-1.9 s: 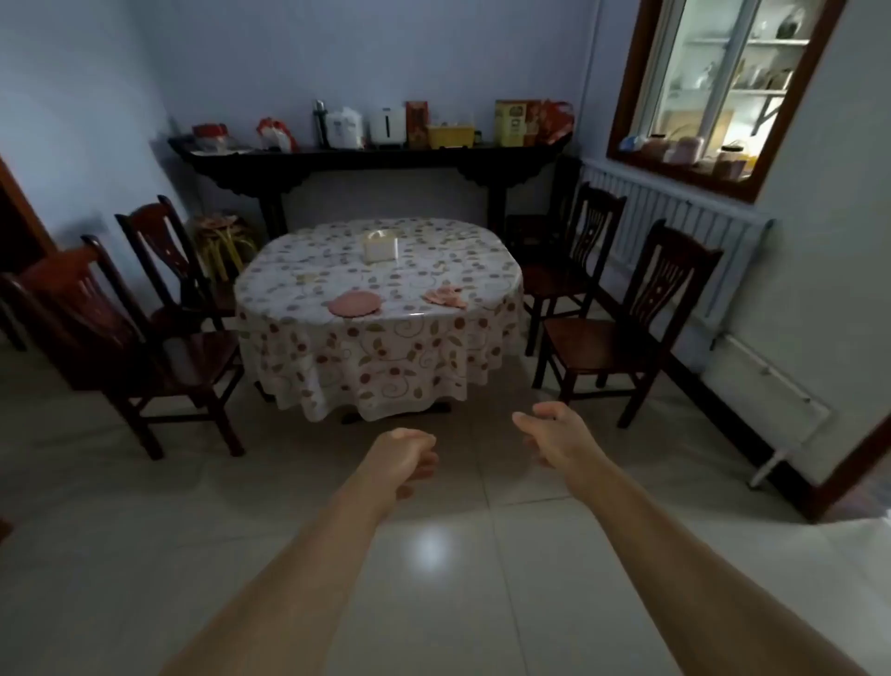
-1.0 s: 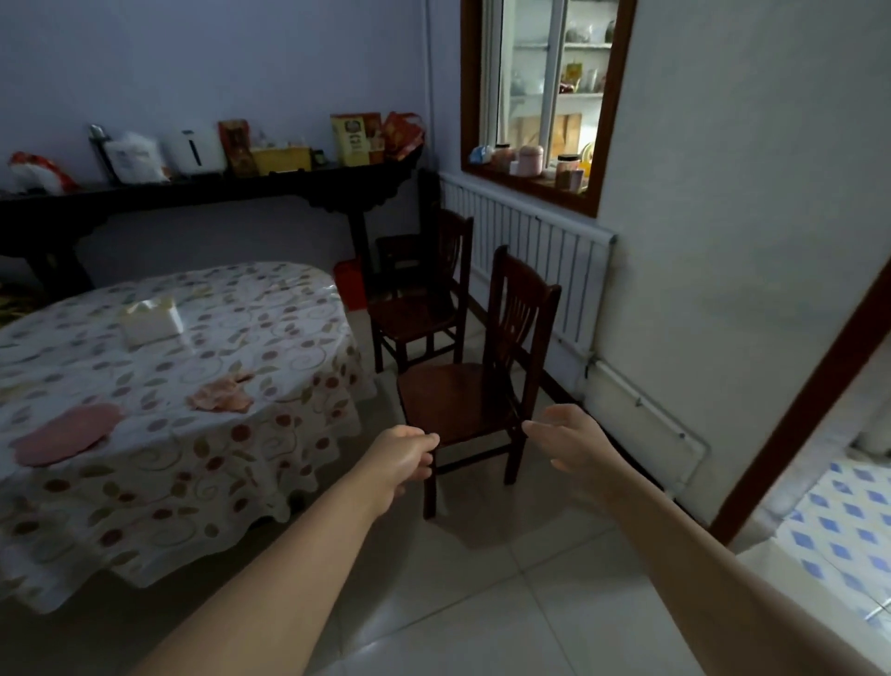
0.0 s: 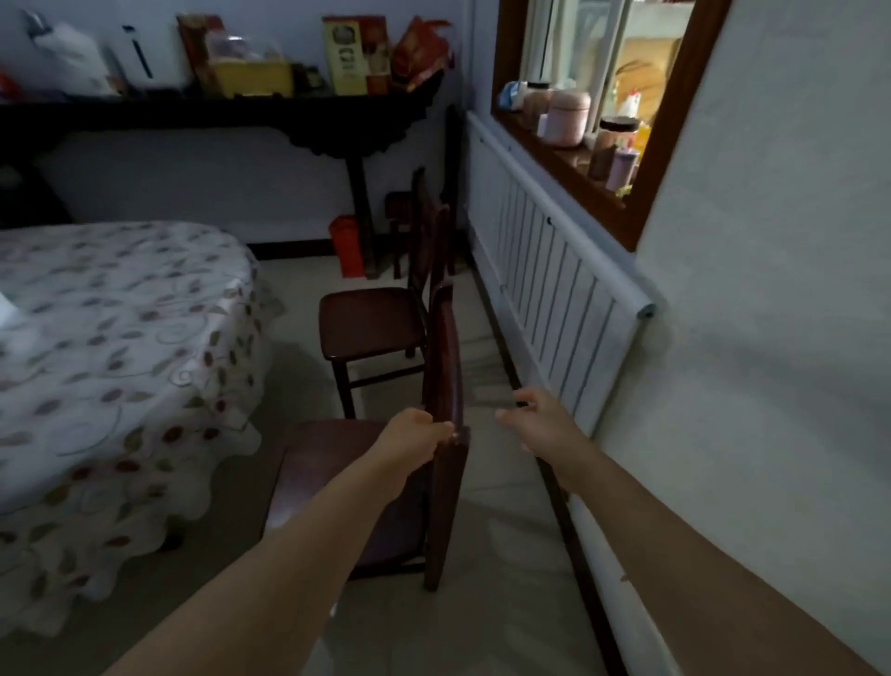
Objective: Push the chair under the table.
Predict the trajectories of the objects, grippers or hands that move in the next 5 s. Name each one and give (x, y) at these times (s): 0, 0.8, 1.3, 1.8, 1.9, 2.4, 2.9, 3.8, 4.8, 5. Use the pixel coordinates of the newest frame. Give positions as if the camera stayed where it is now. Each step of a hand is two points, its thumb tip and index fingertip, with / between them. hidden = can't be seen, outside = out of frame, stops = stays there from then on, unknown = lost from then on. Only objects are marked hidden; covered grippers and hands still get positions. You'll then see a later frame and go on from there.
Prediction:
dark wooden chair: (418, 488) (406, 449) (379, 462) (320, 451) (310, 451) (234, 458) (215, 453) (221, 449) (158, 466) (158, 466)
left hand: (451, 421)/(432, 419) (462, 389)/(449, 381) (394, 387)/(380, 376) (259, 366)/(238, 356) (248, 368)/(227, 356) (170, 348)/(132, 340) (152, 352)/(125, 345) (174, 375)/(144, 357) (237, 294)/(210, 279) (295, 263)/(266, 249)
right hand: (495, 404)/(512, 388) (472, 351)/(445, 336) (394, 331)/(375, 308) (290, 320)/(248, 296) (270, 320)/(239, 304) (195, 310)/(147, 296) (171, 315)/(155, 311) (207, 319)/(178, 314) (267, 276)/(236, 260) (316, 253)/(292, 234)

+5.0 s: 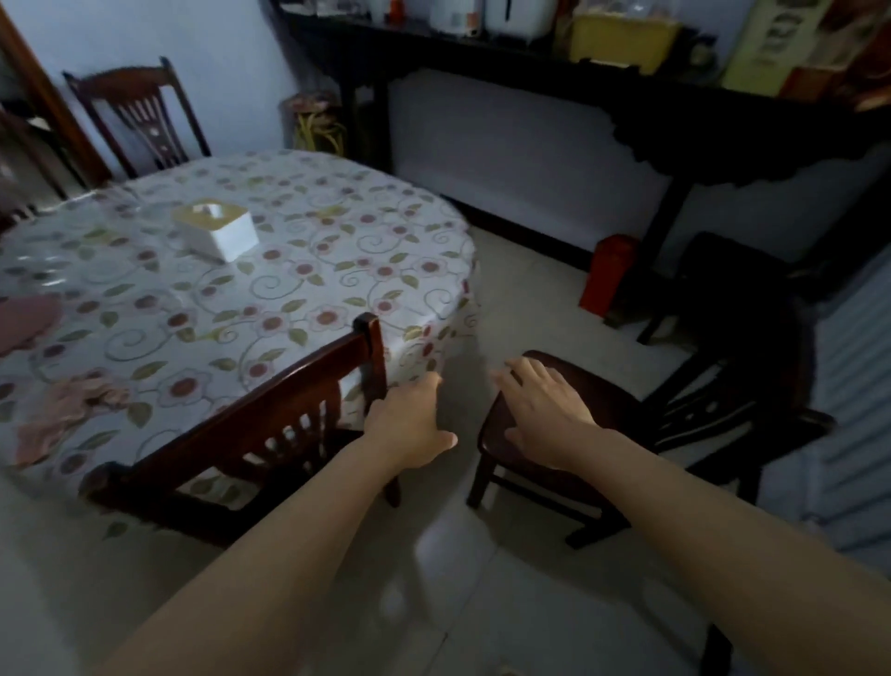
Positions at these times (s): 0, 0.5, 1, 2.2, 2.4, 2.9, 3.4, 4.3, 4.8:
dark wooden chair: (647, 432) (647, 432) (658, 416) (548, 334) (520, 326) (466, 288) (475, 304) (504, 309) (481, 307)
left hand: (457, 432)/(437, 371) (721, 411)/(680, 362) (831, 410)/(777, 380) (565, 259)/(545, 242) (517, 249)/(497, 230) (460, 228)/(449, 210) (478, 283)/(464, 260) (502, 311)/(495, 286) (463, 311)/(459, 284)
right hand: (505, 423)/(489, 365) (762, 370)/(741, 341) (836, 384)/(807, 337) (603, 246)/(593, 218) (559, 231)/(549, 203) (493, 211)/(476, 186) (512, 249)/(496, 223) (538, 258)/(532, 248) (512, 273)/(506, 257)

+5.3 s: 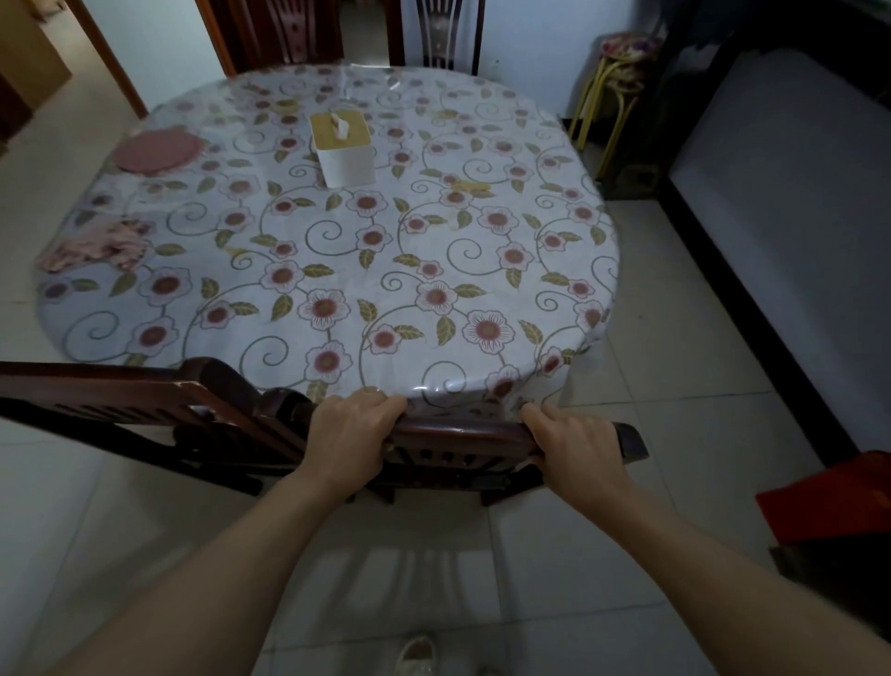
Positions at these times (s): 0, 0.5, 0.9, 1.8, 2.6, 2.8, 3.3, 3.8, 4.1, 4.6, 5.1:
dark wooden chair: (457, 457) (456, 422) (470, 413) (486, 196) stops
left hand: (370, 452)/(385, 423) (382, 416)/(395, 388) (401, 405)/(413, 377) (553, 349)/(532, 301) (752, 208)/(720, 172) (729, 158)/(699, 130) (709, 58)/(686, 41) outside outside outside outside
right hand: (550, 474)/(541, 438) (550, 406)/(544, 381) (561, 402)/(559, 372) (594, 371)/(609, 307) (792, 216)/(795, 169) (771, 167)/(772, 130) (734, 65)/(732, 32) outside outside outside outside

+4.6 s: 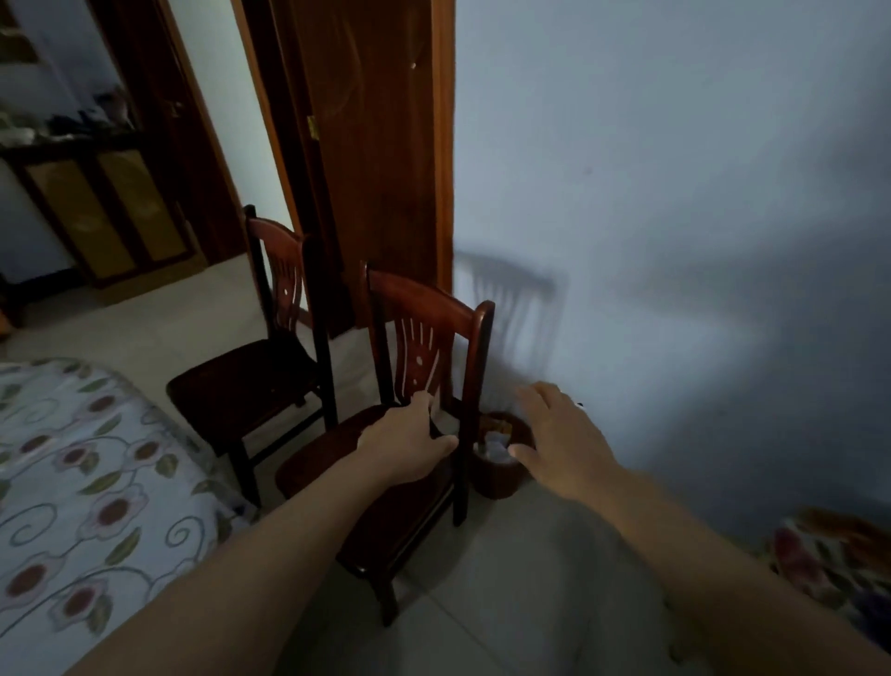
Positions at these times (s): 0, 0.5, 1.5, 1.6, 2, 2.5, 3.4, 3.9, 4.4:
dark wooden chair: (404, 432) (404, 432) (406, 391) (400, 398) (351, 417) (302, 472) (235, 540) (237, 531) (221, 528)
left hand: (457, 434)/(434, 397) (477, 323)/(452, 306) (454, 313)/(434, 311) (444, 314)/(424, 313) (362, 335)/(346, 333) (276, 384)/(245, 388) (237, 445)/(210, 434) (246, 455)/(213, 445) (227, 449)/(202, 436)
right hand: (506, 441)/(513, 384) (505, 308)/(490, 284) (423, 294)/(398, 285) (411, 296)/(386, 288) (338, 315)/(313, 306) (261, 350)/(223, 347) (216, 398)/(190, 401) (204, 394)/(189, 399) (190, 395)/(172, 393)

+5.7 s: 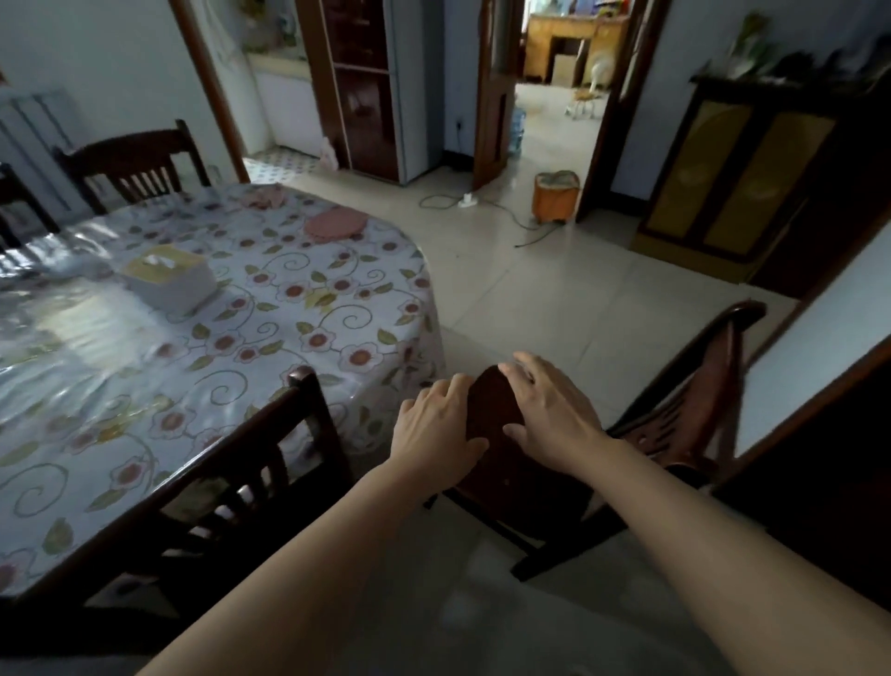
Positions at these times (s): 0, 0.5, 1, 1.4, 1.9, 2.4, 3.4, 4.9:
dark wooden chair with stickers: (592, 460) (667, 402) (667, 393) (619, 364) (550, 310) (509, 268) (465, 309) (437, 317)
left hand: (490, 434)/(473, 371) (725, 400)/(691, 368) (700, 418)/(690, 399) (609, 343)/(608, 330) (528, 286)/(512, 273) (468, 251)/(454, 239) (442, 343)/(431, 317) (401, 324)/(391, 313)
right hand: (501, 422)/(502, 356) (753, 368)/(726, 338) (717, 388)/(710, 345) (646, 333)/(627, 296) (556, 246)/(552, 242) (499, 240)/(476, 212) (488, 288)/(472, 279) (454, 295)/(434, 286)

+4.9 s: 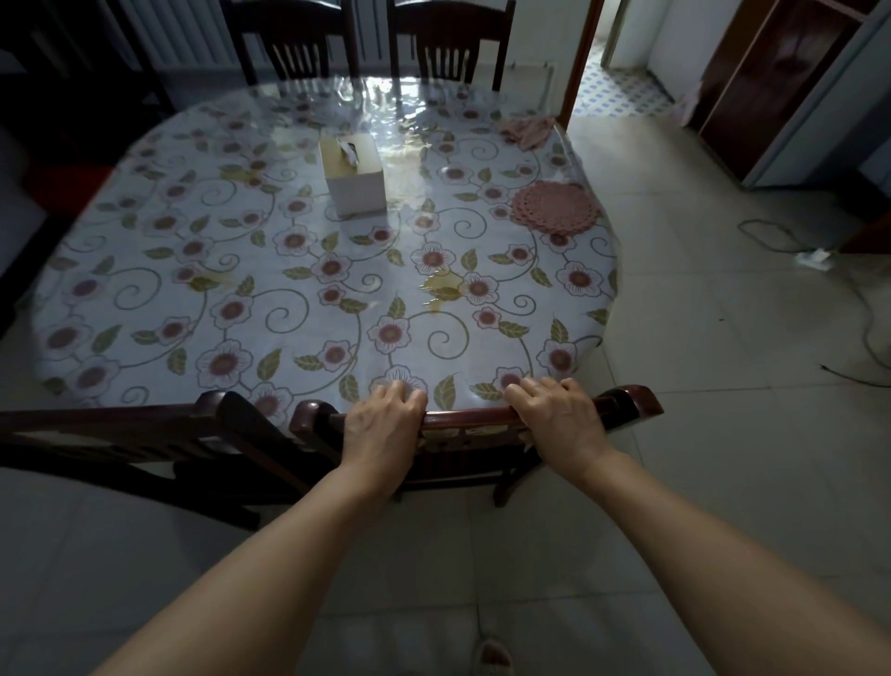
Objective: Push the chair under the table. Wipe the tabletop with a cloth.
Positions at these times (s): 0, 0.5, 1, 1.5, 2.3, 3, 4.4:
dark wooden chair with stickers: (471, 446) (474, 443) (484, 438) (489, 445) (462, 440) (462, 440) hidden
left hand: (410, 419)/(416, 394) (410, 402)/(422, 385) (427, 405)/(433, 380) (434, 412)/(438, 390) (596, 365)/(563, 326) (748, 241)/(702, 206) (607, 98)/(573, 98)
right hand: (534, 433)/(514, 400) (534, 402)/(518, 390) (553, 412)/(540, 396) (523, 416)/(530, 375) (613, 373)/(634, 298) (793, 240)/(783, 184) (612, 99)/(591, 93)

